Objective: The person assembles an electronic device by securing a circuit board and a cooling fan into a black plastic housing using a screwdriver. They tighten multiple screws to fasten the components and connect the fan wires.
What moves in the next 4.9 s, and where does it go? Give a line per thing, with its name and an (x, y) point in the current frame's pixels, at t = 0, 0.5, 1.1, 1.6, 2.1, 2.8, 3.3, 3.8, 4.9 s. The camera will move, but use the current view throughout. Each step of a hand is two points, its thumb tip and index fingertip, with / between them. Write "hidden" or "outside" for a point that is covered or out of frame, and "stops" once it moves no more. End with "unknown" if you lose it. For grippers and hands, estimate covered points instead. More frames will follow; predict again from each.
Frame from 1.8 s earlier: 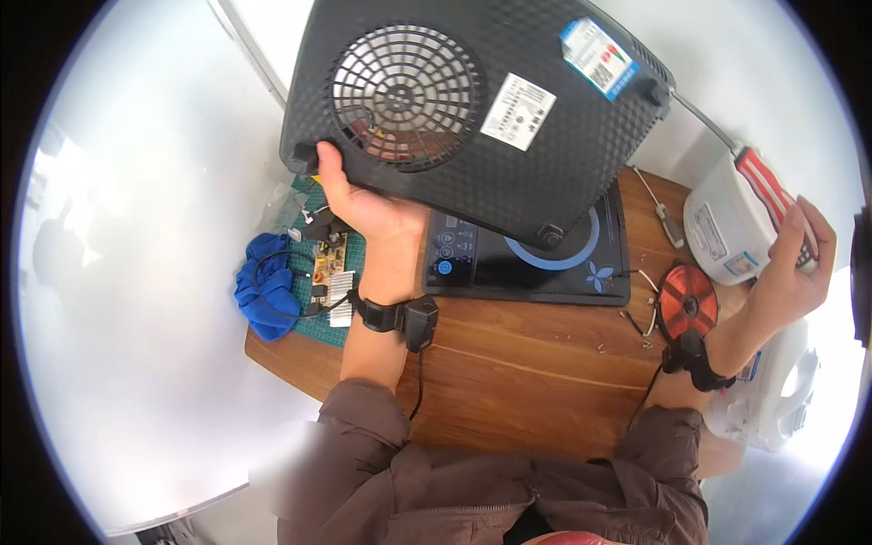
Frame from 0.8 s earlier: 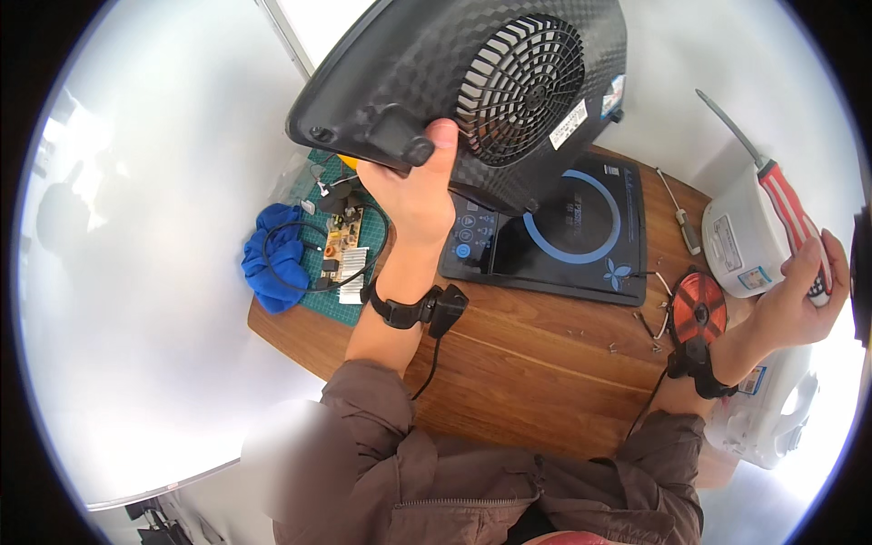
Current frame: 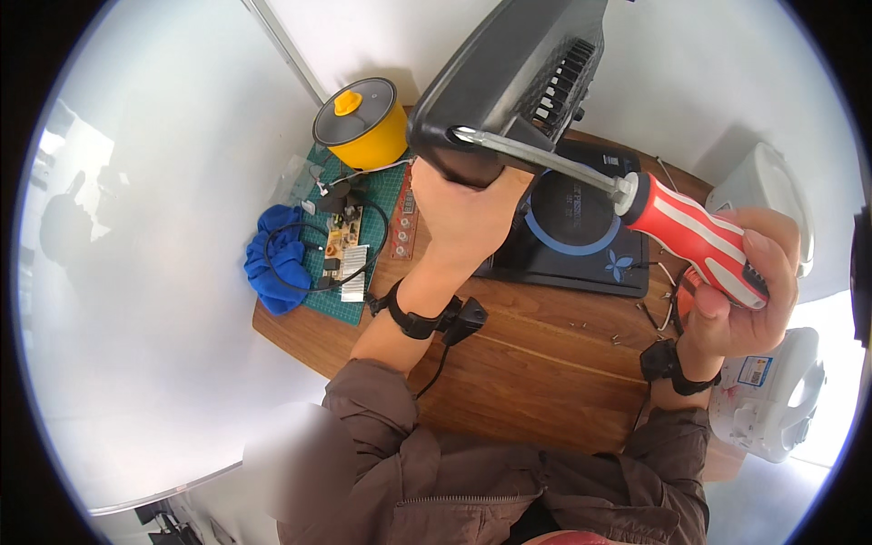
black plastic housing: (511, 75) (512, 79) (501, 79) (492, 95) (526, 124) (557, 184) (549, 195) stops
red and white striped screwdriver: (654, 208) (649, 200) (627, 189) (648, 194) (816, 180) (808, 196) (801, 182) (772, 169) (507, 307)
left hand: (537, 154)/(494, 117) (537, 147)/(502, 116) (532, 143)/(494, 113) (521, 146)/(497, 127) (530, 171)/(517, 134) (581, 229)/(598, 219) (585, 254)/(596, 248) (596, 294)/(600, 250) (363, 90)/(377, 82)
right hand: (664, 319)/(742, 225) (676, 277)/(744, 211) (711, 296)/(733, 188) (721, 295)/(735, 186) (835, 211)/(813, 174) (841, 200)/(815, 164) (831, 204)/(811, 163) (810, 176)/(781, 156) (531, 332)/(528, 307)

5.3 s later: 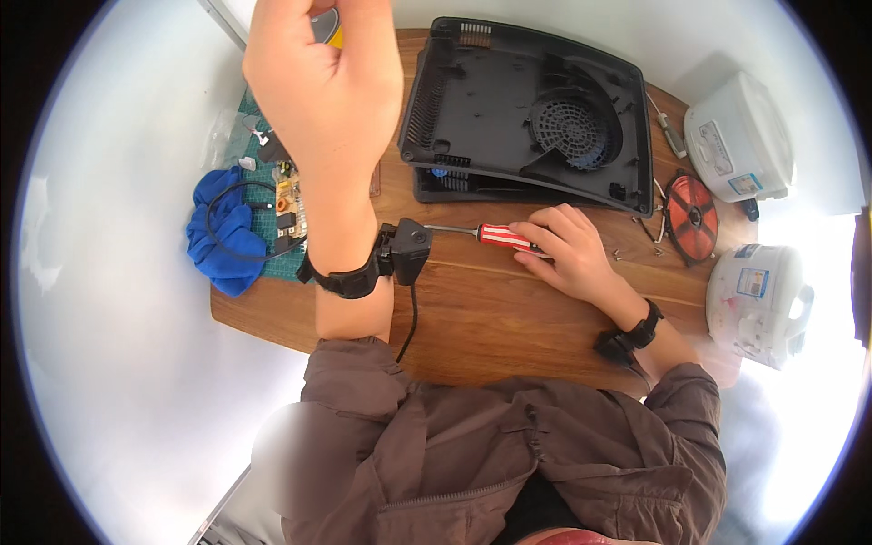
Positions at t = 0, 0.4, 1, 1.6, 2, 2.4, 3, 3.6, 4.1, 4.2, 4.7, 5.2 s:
red and white striped screwdriver: (495, 236) (496, 238) (502, 234) (500, 232) (500, 233) (497, 236) (499, 239) (580, 184) (651, 174) (652, 176) (645, 173) (691, 172)
long display circuit board with ribbon cable: (380, 150) (380, 150) (380, 150) (380, 150) (380, 150) (370, 144) (397, 108) (539, 17) (690, 149) (690, 153) (688, 135) (702, 133)
left hand: outside outside (478, 38)/(465, 30) (326, 70)/(318, 66) (377, 108)/(346, 105) (373, 108)/(350, 111) (364, 81)/(347, 88) outside/(349, 22) (661, 86)/(629, 87) (668, 93)/(639, 93) (673, 122)/(650, 112) (661, 166)/(645, 156)
right hand: (522, 255)/(517, 228) (526, 255)/(520, 228) (531, 253)/(520, 223) (531, 249)/(523, 218) (528, 251)/(523, 221) (525, 254)/(519, 226) (525, 255)/(520, 226) (586, 212)/(583, 188) (610, 185)/(609, 168) (613, 182)/(613, 166) (610, 176)/(610, 162) (659, 169)/(657, 151)

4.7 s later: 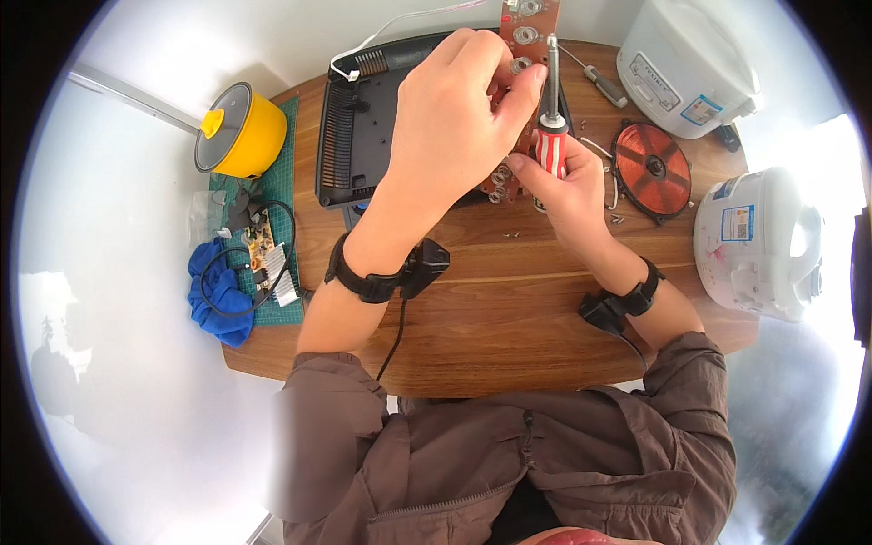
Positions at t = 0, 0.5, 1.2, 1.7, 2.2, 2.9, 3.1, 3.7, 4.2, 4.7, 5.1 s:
red and white striped screwdriver: (550, 140) (598, 120) (597, 133) (613, 114) (614, 120) (619, 119) (645, 108) (644, 109) (648, 114) (637, 118) (633, 119)
long display circuit board with ribbon cable: (523, 84) (559, 66) (547, 77) (571, 99) (560, 100) (525, 96) (523, 97) (523, 107) (463, 51) (390, 22) (409, 26)
left hand: (539, 75)/(505, 76) (543, 129)/(531, 124) (530, 137)/(530, 133) (544, 165)/(525, 153) (518, 141)/(519, 123) (494, 127)/(492, 114) (491, 124)/(489, 115) (492, 132)/(495, 118) (449, 81)/(486, 88) (427, 78)/(483, 89) (427, 68)/(501, 101)
right hand: (508, 158)/(508, 143) (554, 131)/(550, 112) (544, 142)/(548, 133) (566, 116)/(567, 104) (561, 121)/(564, 111) (570, 115)/(570, 94) (603, 98)/(597, 81) (601, 96)/(605, 104) (609, 100)/(605, 95) (600, 106)/(598, 100) (595, 109)/(592, 105)

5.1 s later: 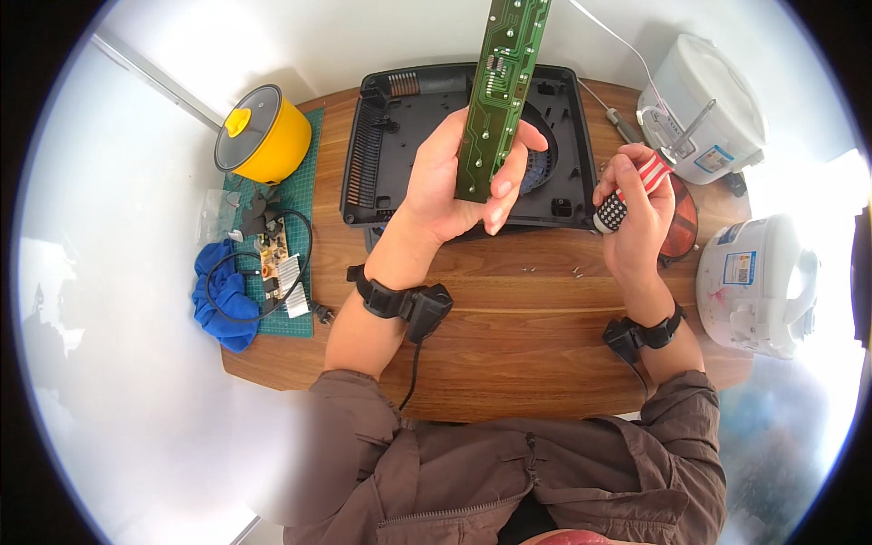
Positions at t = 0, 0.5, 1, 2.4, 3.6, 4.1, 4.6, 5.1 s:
red and white striped screwdriver: (655, 169) (652, 168) (641, 162) (557, 208) (600, 167) (634, 149) (635, 151) (618, 160)
long display circuit board with ribbon cable: (504, 75) (508, 77) (511, 82) (519, 110) (536, 120) (568, 104) (572, 112) (566, 119)
left hand: (474, 102)/(542, 145) (454, 84)/(546, 147) (483, 97)/(532, 130) (544, 142)/(520, 146) (529, 148)/(543, 147) (543, 160)/(546, 148) (550, 171)/(553, 151) (551, 172)/(554, 150)
right hand: (622, 157)/(619, 153) (617, 158)/(614, 153) (604, 159)/(603, 151) (536, 211)/(543, 186) (562, 185)/(563, 174) (596, 161)/(595, 153) (600, 164)/(598, 158) (588, 177)/(586, 172)

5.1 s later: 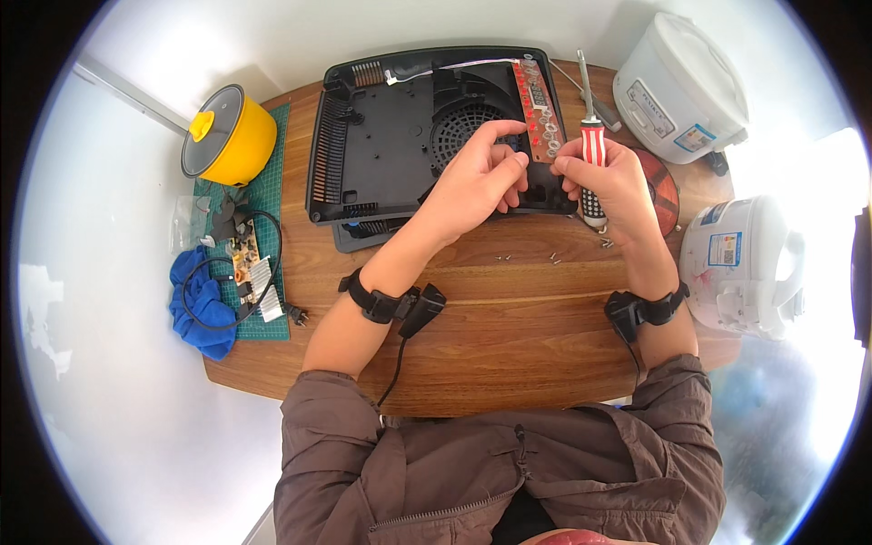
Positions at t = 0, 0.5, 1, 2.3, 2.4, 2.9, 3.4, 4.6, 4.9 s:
red and white striped screwdriver: (593, 142) (588, 147) (584, 151) (592, 141) (594, 139) (607, 132) (607, 131) (591, 138) (587, 140)
long display circuit board with ribbon cable: (537, 101) (535, 104) (536, 108) (534, 118) stops
left hand: (522, 156)/(525, 134) (529, 170)/(534, 142) (529, 178)/(536, 146) (525, 192)/(534, 162) (524, 191)/(533, 161) (507, 262)/(509, 254) (502, 254)/(503, 248) (514, 256)/(503, 245) (504, 253)/(502, 246)
right hand: (562, 160)/(560, 155) (559, 167)/(558, 163) (557, 169)/(557, 169) (567, 153)/(578, 156) (569, 150)/(577, 151) (579, 139)/(582, 138) (581, 141)/(587, 141) (562, 151)/(564, 145) (558, 153)/(560, 148)

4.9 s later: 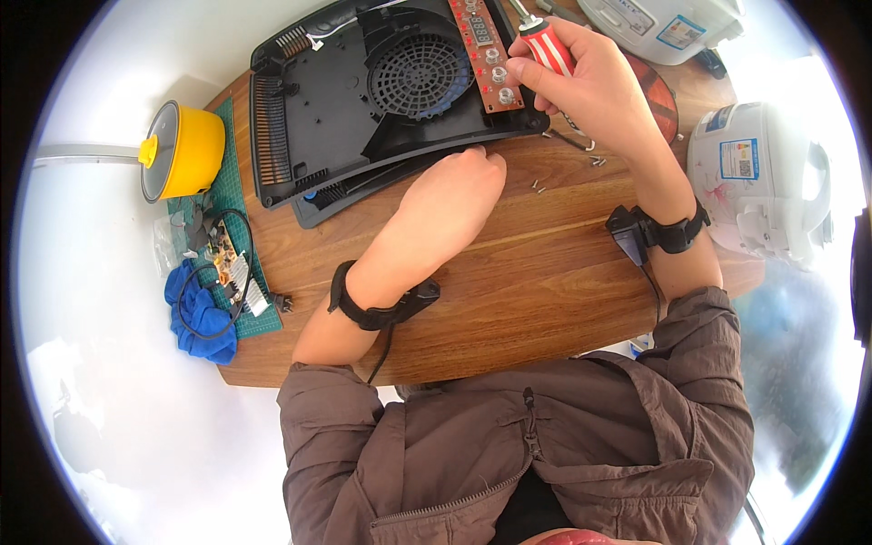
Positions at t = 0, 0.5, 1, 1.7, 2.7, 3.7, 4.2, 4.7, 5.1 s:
red and white striped screwdriver: (544, 44) (544, 46) (534, 57) (508, 82) (517, 80) (521, 85) (554, 70) (605, 40) (587, 21)
small silver screw: hidden hidden hidden (386, 31) (407, 37) (397, 49) (410, 55) (466, 56) (492, 75)
left hand: (481, 190)/(477, 183) (493, 187)/(490, 180) (408, 67)/(418, 50) (351, 46)/(372, 30) (375, 40)/(396, 30) (371, 51)/(394, 35) (405, 60)/(408, 44) (455, 64)/(456, 51) (498, 78)/(492, 60)
right hand: (509, 64)/(513, 59) (509, 67)/(516, 59) (490, 78)/(494, 57) (484, 100)/(490, 71) (496, 102)/(496, 73) (501, 106)/(507, 67) (590, 92)/(576, 45) (710, 1)/outside unknown

